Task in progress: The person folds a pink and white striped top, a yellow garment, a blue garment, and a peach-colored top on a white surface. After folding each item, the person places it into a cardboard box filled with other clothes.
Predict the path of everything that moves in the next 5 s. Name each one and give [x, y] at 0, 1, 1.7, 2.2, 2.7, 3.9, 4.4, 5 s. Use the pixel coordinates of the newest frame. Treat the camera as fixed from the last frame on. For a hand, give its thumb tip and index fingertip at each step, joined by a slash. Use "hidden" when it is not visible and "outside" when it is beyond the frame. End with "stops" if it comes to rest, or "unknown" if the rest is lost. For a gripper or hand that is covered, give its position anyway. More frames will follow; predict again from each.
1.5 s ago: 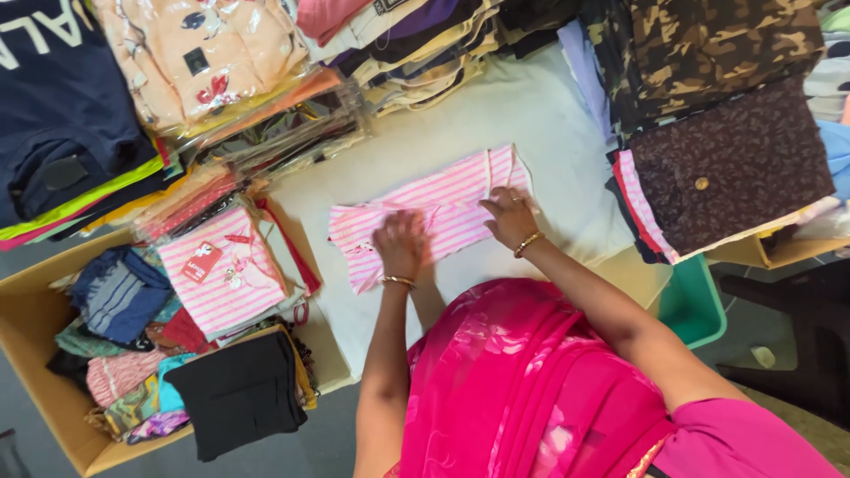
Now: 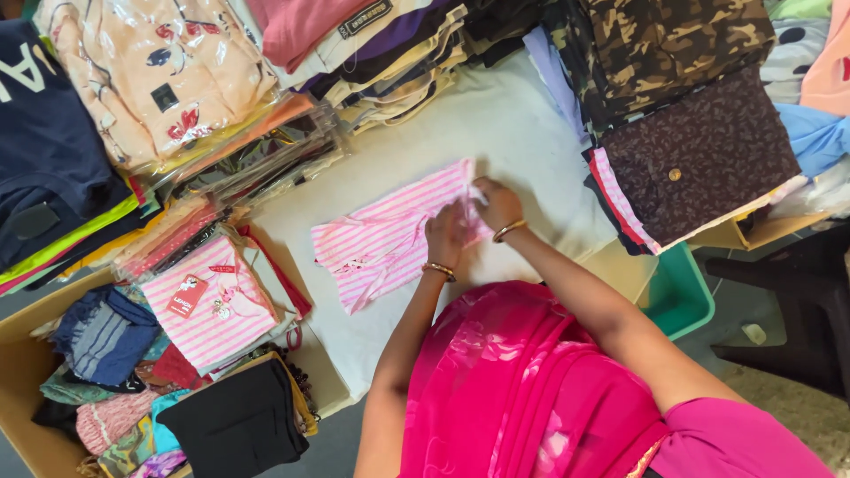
pink and white striped top: [398, 236] [388, 246] [371, 263] [362, 269] [344, 283] [404, 236] stops
left hand: [465, 228]/[457, 202] [430, 212]/[424, 207] [378, 258]/[360, 241] [381, 288]/[344, 277] [341, 323]/[314, 323] [370, 271]/[365, 260] [369, 249]/[331, 242] [388, 275]/[358, 262]
right hand: [472, 200]/[474, 184] [443, 245]/[431, 215] [407, 246]/[387, 231] [355, 256]/[337, 249] [304, 258]/[285, 266] [450, 215]/[440, 207] [411, 204]/[409, 175] [440, 217]/[440, 195]

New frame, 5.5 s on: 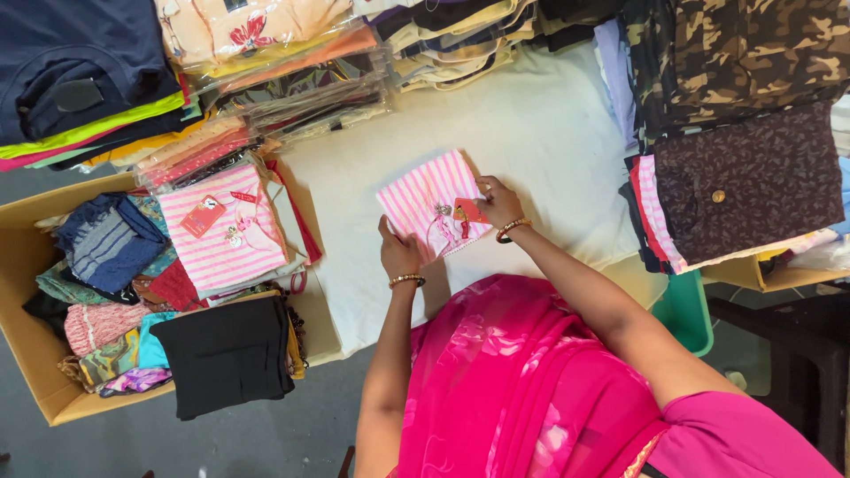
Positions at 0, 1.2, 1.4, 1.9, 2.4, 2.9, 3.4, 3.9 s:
pink and white striped top: [434, 207] [434, 198] [434, 207] [362, 235] [222, 263] [210, 256] [209, 256] [217, 233]
left hand: [411, 235]/[381, 214] [417, 239]/[392, 221] [412, 239]/[394, 235] [360, 268]/[358, 260] [290, 274]/[271, 291] [235, 250]/[197, 260] [224, 249]/[195, 260] [332, 215]/[297, 198]
right hand: [476, 199]/[479, 180] [476, 203]/[482, 174] [471, 212]/[477, 191] [392, 218]/[382, 184] [243, 233]/[208, 210] [237, 259]/[206, 241] [266, 249]/[224, 225] [497, 246]/[477, 213]

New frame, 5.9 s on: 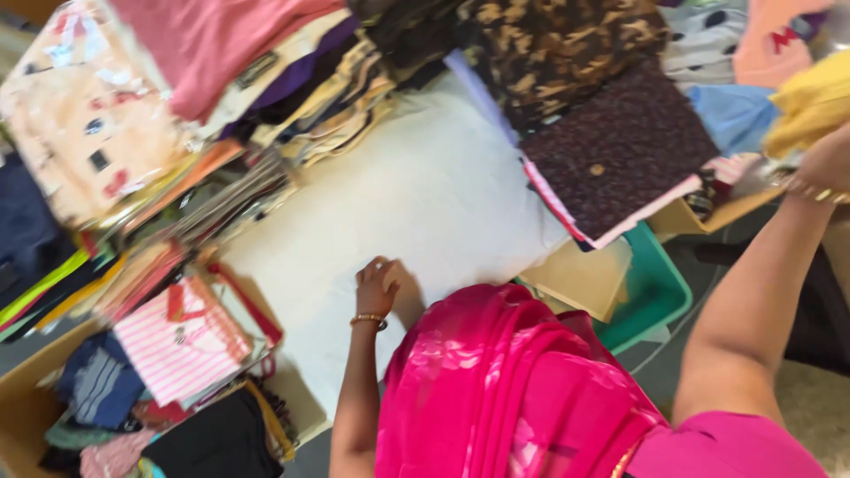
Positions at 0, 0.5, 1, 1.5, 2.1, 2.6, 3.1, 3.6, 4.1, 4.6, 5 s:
yellow pants: hidden [387, 233] [390, 243] [362, 226] [384, 251] [386, 237] [396, 229] [403, 220] [404, 237] stops
left hand: [397, 282]/[391, 260] [317, 267]/[305, 258] [337, 268]/[338, 282] [270, 311]/[281, 316] [295, 304]/[299, 314] [297, 317]/[296, 319] [302, 326]/[299, 322] [344, 298]/[337, 307] [318, 323]/[313, 319] [327, 302]/[315, 301] [321, 315]/[312, 295]

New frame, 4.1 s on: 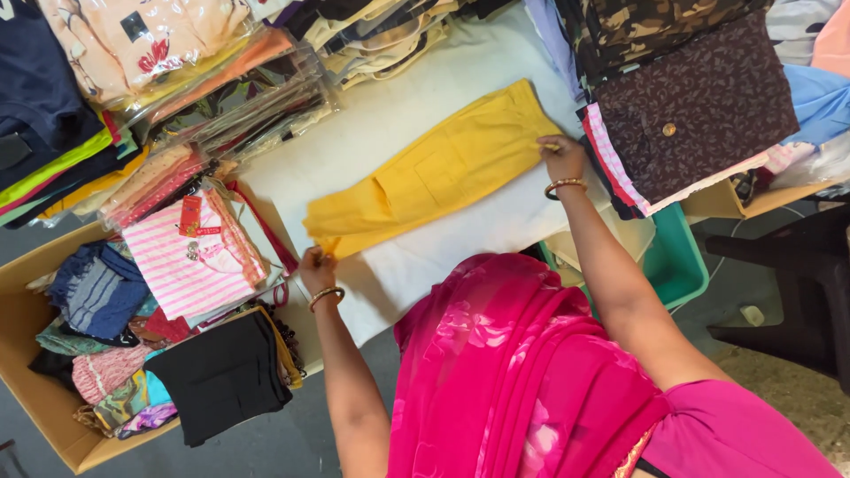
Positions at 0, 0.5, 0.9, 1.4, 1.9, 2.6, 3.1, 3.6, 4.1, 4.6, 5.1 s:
yellow pants: [432, 175] [432, 173] [429, 173] [429, 177] [423, 174] [426, 179] [420, 174] [420, 176] [424, 175] [426, 176] [461, 155]
left hand: [327, 251]/[323, 247] [341, 230]/[329, 228] [334, 242]/[328, 220] [337, 237]/[324, 224] [338, 250]/[329, 234] [332, 237]/[316, 237] [327, 220]/[323, 206] [320, 219]/[315, 215] [325, 226]/[288, 216] [335, 233]/[326, 231] [424, 209]/[418, 200]
right hand: [540, 150]/[540, 138] [523, 166]/[524, 146] [522, 160]/[522, 138] [514, 115]/[503, 88] [506, 93]/[500, 80] [519, 125]/[534, 94] [502, 109]/[493, 97] [501, 99]/[503, 92] [471, 150]/[469, 117] [481, 155]/[479, 130] [442, 184]/[447, 172]

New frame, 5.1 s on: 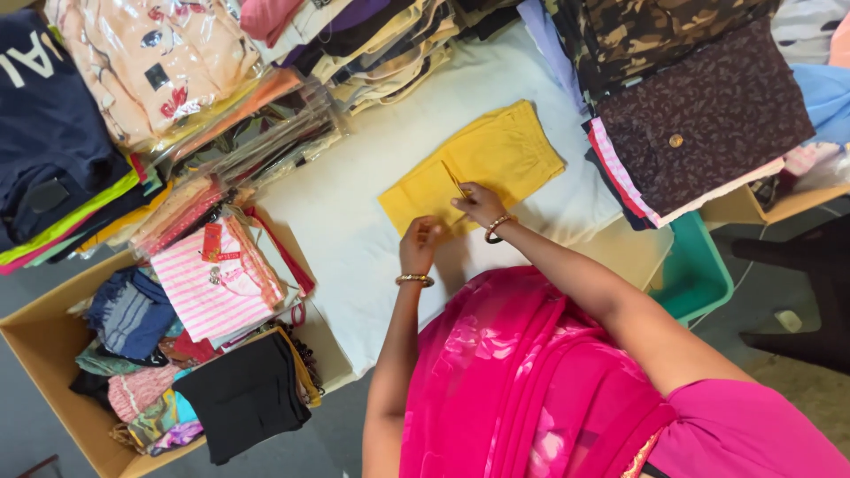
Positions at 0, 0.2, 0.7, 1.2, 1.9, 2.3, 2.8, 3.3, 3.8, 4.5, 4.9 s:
yellow pants: [471, 173] [474, 172] [476, 173] [430, 197] [449, 194] [446, 197] [451, 192] [444, 177] [460, 186] [443, 199] [385, 248]
left hand: [438, 228]/[432, 220] [412, 243]/[410, 236] [390, 222]/[380, 212] [373, 240]/[365, 230] [453, 226]/[439, 209] [402, 232]/[391, 225] [457, 231]/[453, 212] [394, 207]/[423, 184] [423, 206]/[419, 202] [437, 230]/[427, 206] [389, 284]/[380, 260]
right hand: [455, 201]/[460, 189] [460, 205]/[465, 189] [482, 222]/[472, 194] [488, 218]/[481, 195] [478, 189]/[488, 191] [477, 186]/[492, 167] [477, 187]/[481, 183] [484, 210]/[461, 196] [499, 190]/[509, 170] [474, 215]/[482, 205] [431, 254]/[426, 243]

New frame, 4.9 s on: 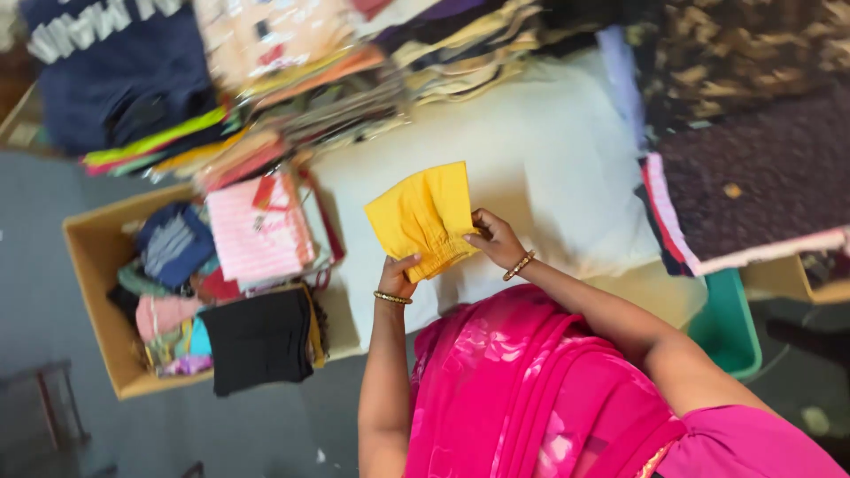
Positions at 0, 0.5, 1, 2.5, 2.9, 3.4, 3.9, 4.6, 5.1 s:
yellow pants: [424, 219] [259, 299] [238, 352] hidden hidden hidden hidden [273, 315] [273, 315]
light blue t-shirt: outside outside outside outside outside outside hidden [548, 158] [508, 185]
left hand: [418, 254]/[415, 230] [254, 336]/[249, 314] [237, 380]/[230, 378] [502, 263]/[507, 239] [484, 263]/[485, 240] [487, 258]/[491, 237] [623, 242]/[648, 192] [293, 138]/[298, 128] [362, 255]/[366, 241]
right hand: [465, 236]/[464, 225] [380, 260]/[370, 238] [411, 261]/[404, 251] [817, 232]/[834, 225] [809, 215]/[849, 211] unknown

